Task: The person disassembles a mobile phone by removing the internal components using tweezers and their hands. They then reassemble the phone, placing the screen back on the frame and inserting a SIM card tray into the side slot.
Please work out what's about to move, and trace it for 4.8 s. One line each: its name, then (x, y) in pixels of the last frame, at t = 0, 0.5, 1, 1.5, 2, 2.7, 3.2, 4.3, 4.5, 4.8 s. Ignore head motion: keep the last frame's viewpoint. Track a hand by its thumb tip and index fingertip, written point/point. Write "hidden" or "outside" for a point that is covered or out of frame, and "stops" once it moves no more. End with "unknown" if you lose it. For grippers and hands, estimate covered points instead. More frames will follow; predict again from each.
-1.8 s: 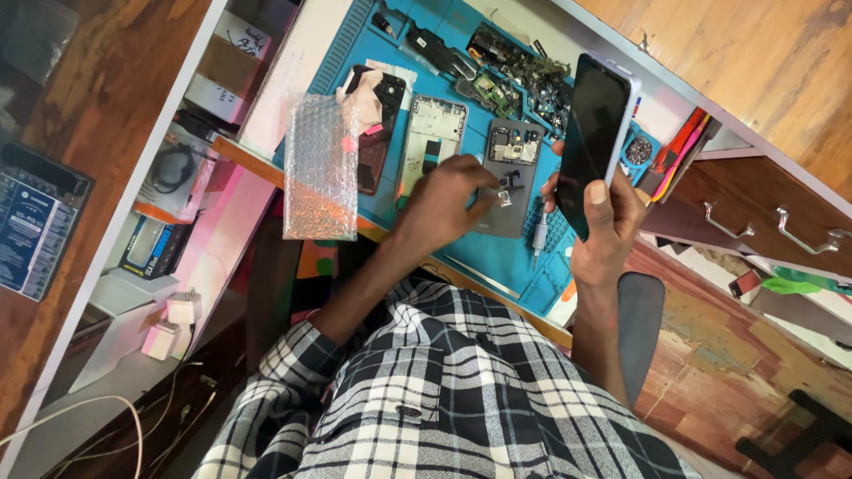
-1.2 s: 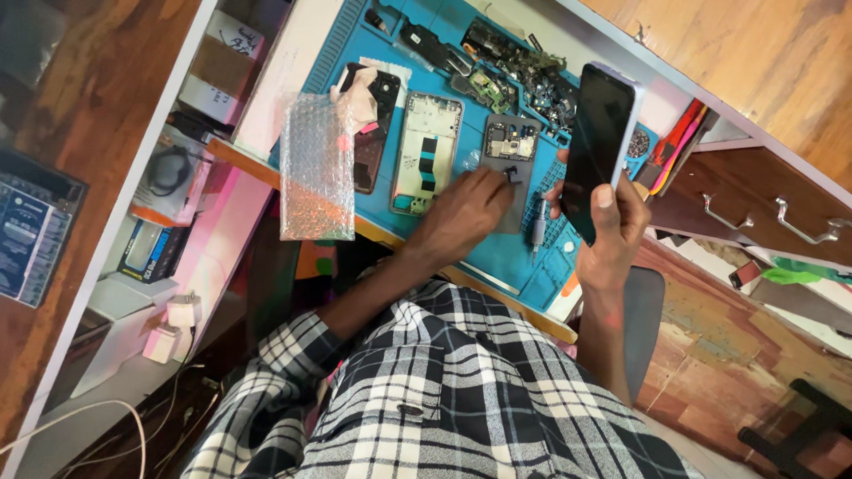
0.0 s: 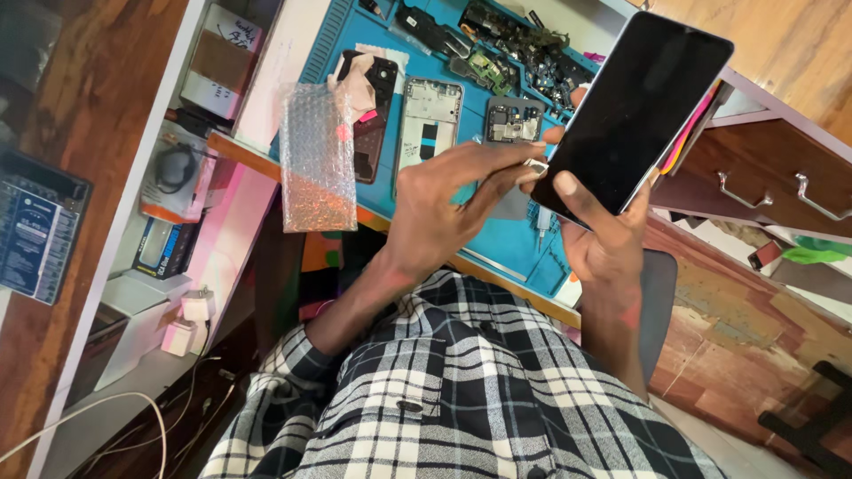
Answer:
smartphone with open back: (632, 120) (638, 119) (643, 114) (687, 111) (686, 139) (697, 213) (700, 242) (685, 232) (686, 247) (686, 238)
small white SIM card tray: (537, 166) (531, 176) (537, 179) (538, 189) (542, 200) (573, 212) (580, 210) (570, 206) (573, 208) (564, 220)
left hand: (521, 175)/(533, 139) (519, 190)/(527, 153) (526, 199)/(539, 158) (525, 199)/(539, 152) (519, 196)/(525, 191) (551, 238)/(546, 182) (540, 190)/(560, 172) (564, 224)/(562, 179) (556, 225)/(550, 192) (530, 213)/(530, 191)
right hand: (555, 183)/(598, 108) (547, 179)/(603, 104) (555, 184)/(603, 105) (557, 195)/(630, 103) (556, 204)/(672, 108) (574, 222)/(716, 180) (561, 217)/(640, 174) (576, 204)/(638, 182) (563, 203)/(606, 185) (561, 208)/(600, 193)

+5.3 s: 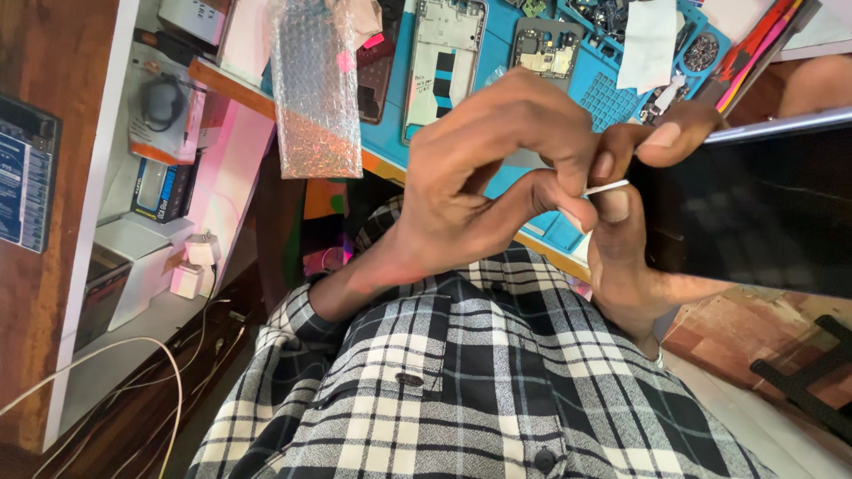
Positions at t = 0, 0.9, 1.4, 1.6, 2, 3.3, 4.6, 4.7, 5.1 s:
smartphone with open back: (759, 206) (759, 192) (745, 136) (738, 123) (728, 120) (716, 101) (751, 101) (762, 103) (738, 92)
small white SIM card tray: (606, 188) (629, 152) (622, 127) (612, 122) (601, 119) (584, 123) (540, 88) hidden hidden
left hand: (599, 204)/(580, 163) (598, 176)/(594, 139) (576, 149)/(589, 110) (596, 155)/(596, 90) (562, 139)/(595, 87) (557, 127)/(557, 105) (523, 100)/(525, 83) (531, 118)/(530, 105) (541, 126)/(533, 117)
right hand: (602, 182)/(688, 144) (631, 153)/(715, 123) (626, 131)/(743, 93) (619, 135)/(760, 84) (606, 140)/(732, 87) (588, 138)/(729, 58) (655, 113)/(765, 64) (667, 114)/(759, 67) (637, 156)/(689, 66)

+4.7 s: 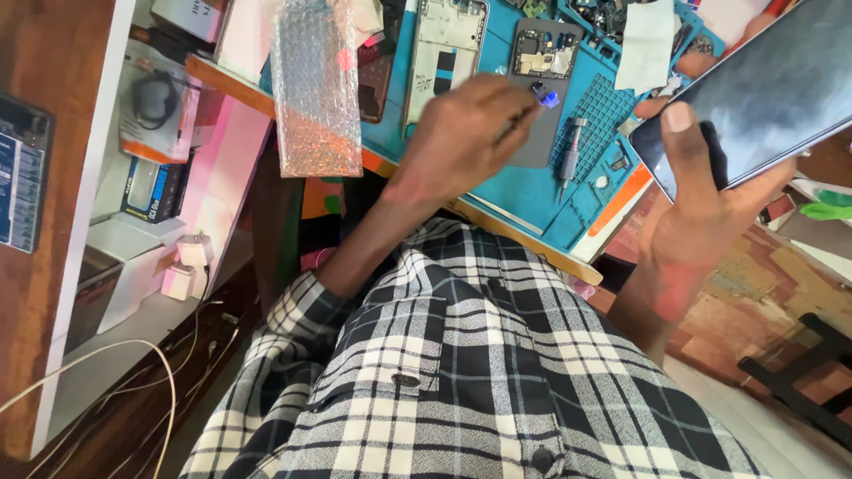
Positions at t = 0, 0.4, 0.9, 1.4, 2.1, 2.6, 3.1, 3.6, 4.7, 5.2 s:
smartphone with open back: (762, 104) (739, 93) (619, 84) (587, 87) (584, 89) (577, 86) (540, 90) (510, 109) (514, 126) (523, 140)
left hand: (530, 118)/(530, 105) (541, 126)/(532, 117) (559, 126)/outside (560, 158)/(529, 12) (540, 77)/(551, 13) (531, 68)/(539, 11) (496, 46)/(509, 7) (460, 47)/(505, 12) (446, 33)/(527, 2) (458, 30)/(554, 15)
right hand: (667, 115)/(759, 68) (637, 156)/(689, 67) (565, 146)/(623, 70) (560, 136)/(659, 59) (565, 129)/(674, 68) (559, 134)/(660, 66) (516, 152)/(611, 68) (524, 202)/(572, 92) (502, 210)/(499, 186) (521, 232)/(519, 198)

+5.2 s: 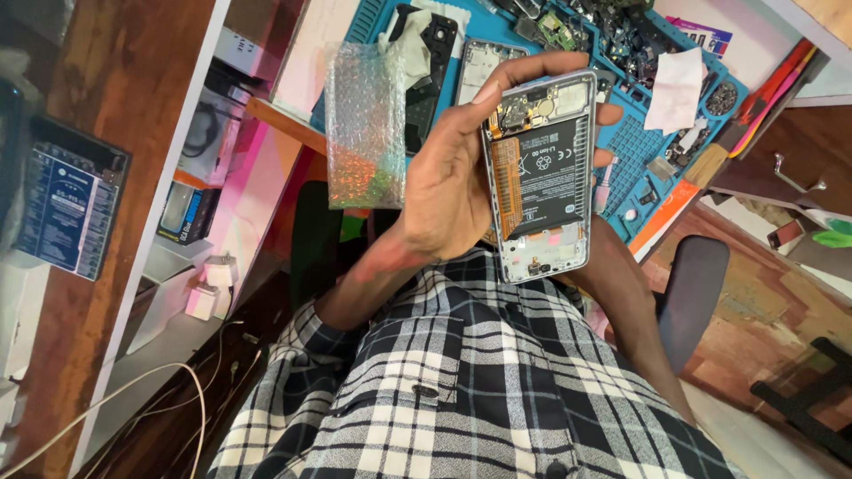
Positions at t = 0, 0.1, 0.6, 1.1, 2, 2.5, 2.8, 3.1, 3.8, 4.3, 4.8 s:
smartphone with open back: (539, 177) (540, 175) (544, 181) (540, 200) (528, 205) (529, 207) (531, 208) (531, 206) (540, 220) (534, 211) (536, 212)
metal tweezers: hidden hidden hidden (619, 224) (634, 161) (618, 165) (617, 161) (618, 162) (609, 190) (605, 194) (578, 191)
left hand: (483, 82)/(568, 71) (478, 83)/(564, 72) (491, 91)/(565, 84) (483, 86)/(572, 87) (487, 97)/(560, 112) (498, 98)/(563, 124) (501, 102)/(563, 127) (506, 107)/(565, 128) (550, 181)/(565, 82) (560, 183)/(570, 125) (561, 185)/(574, 129)
right hand: (534, 257)/(532, 225) (536, 257)/(531, 227) (533, 267)/(520, 235) (605, 228)/(604, 215) (599, 152)/(615, 133) (595, 154)/(608, 141) (592, 149)/(613, 138) (591, 149)/(608, 137) (578, 191)/(595, 167) (565, 177)/(586, 156) (557, 176)/(578, 164)

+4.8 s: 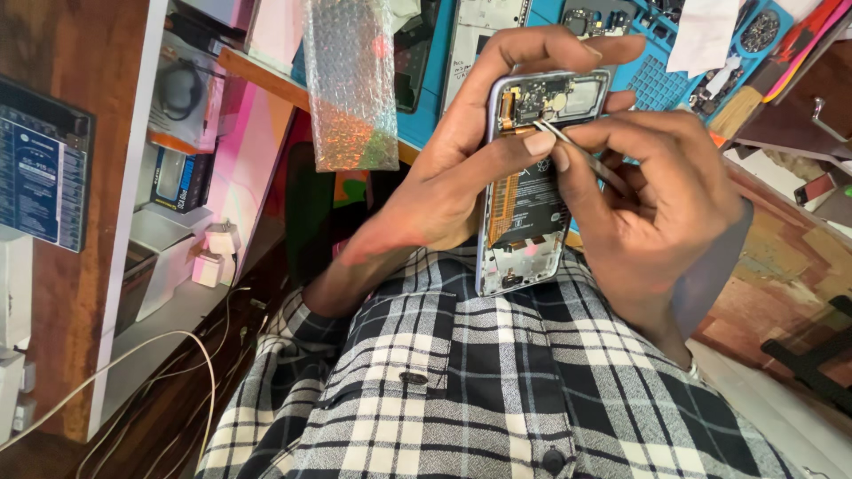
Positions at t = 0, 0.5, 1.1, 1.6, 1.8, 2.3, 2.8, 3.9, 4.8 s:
metal tweezers: (586, 157) (583, 159) (640, 136) (640, 140) (643, 146) (647, 137) (630, 140) (625, 143) (617, 148)
left hand: (567, 151)/(582, 82) (564, 152)/(581, 79) (542, 156)/(566, 77) (549, 154)/(570, 85) (556, 157)/(572, 98) (552, 162)/(576, 104) (559, 180)/(590, 125) (544, 166)/(582, 108) (536, 157)/(571, 103)
right hand: (562, 140)/(587, 125) (552, 143)/(581, 131) (607, 132)/(639, 119) (601, 135)/(630, 118) (601, 141)/(636, 120) (604, 132)/(636, 111) (624, 153)/(639, 125) (609, 149)/(631, 123) (596, 163)/(612, 134)

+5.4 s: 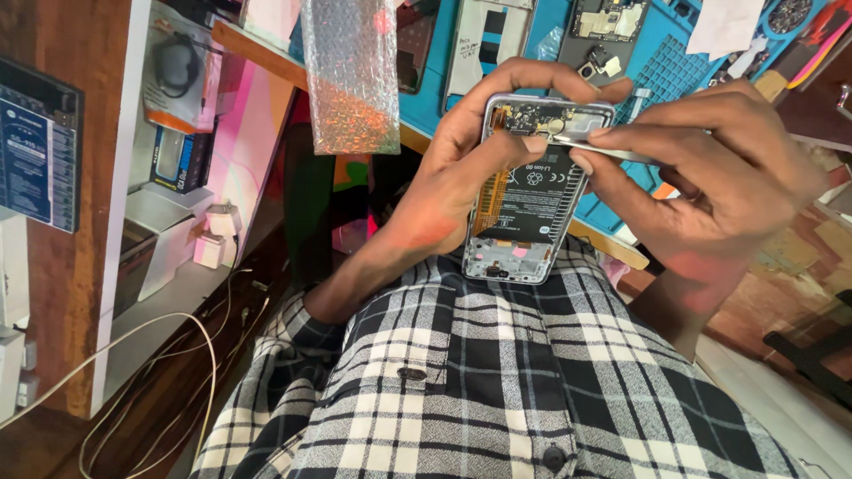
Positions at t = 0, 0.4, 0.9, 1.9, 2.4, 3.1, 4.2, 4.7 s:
metal tweezers: (612, 152) (617, 152) (616, 155) (609, 157) (608, 158) (615, 142) (594, 139) (597, 135)
left hand: (543, 142)/(572, 103) (539, 135)/(571, 93) (538, 125)/(569, 98) (527, 135)/(557, 102) (522, 137)/(554, 100) (540, 140)/(572, 111) (546, 146)/(581, 113) (552, 148)/(580, 107)
right hand: (586, 167)/(600, 136) (578, 140)/(601, 122) (572, 130)/(594, 115) (563, 138)/(590, 121) (561, 143)/(582, 124) (572, 134)/(595, 112) (574, 147)/(595, 118) (580, 146)/(599, 117)

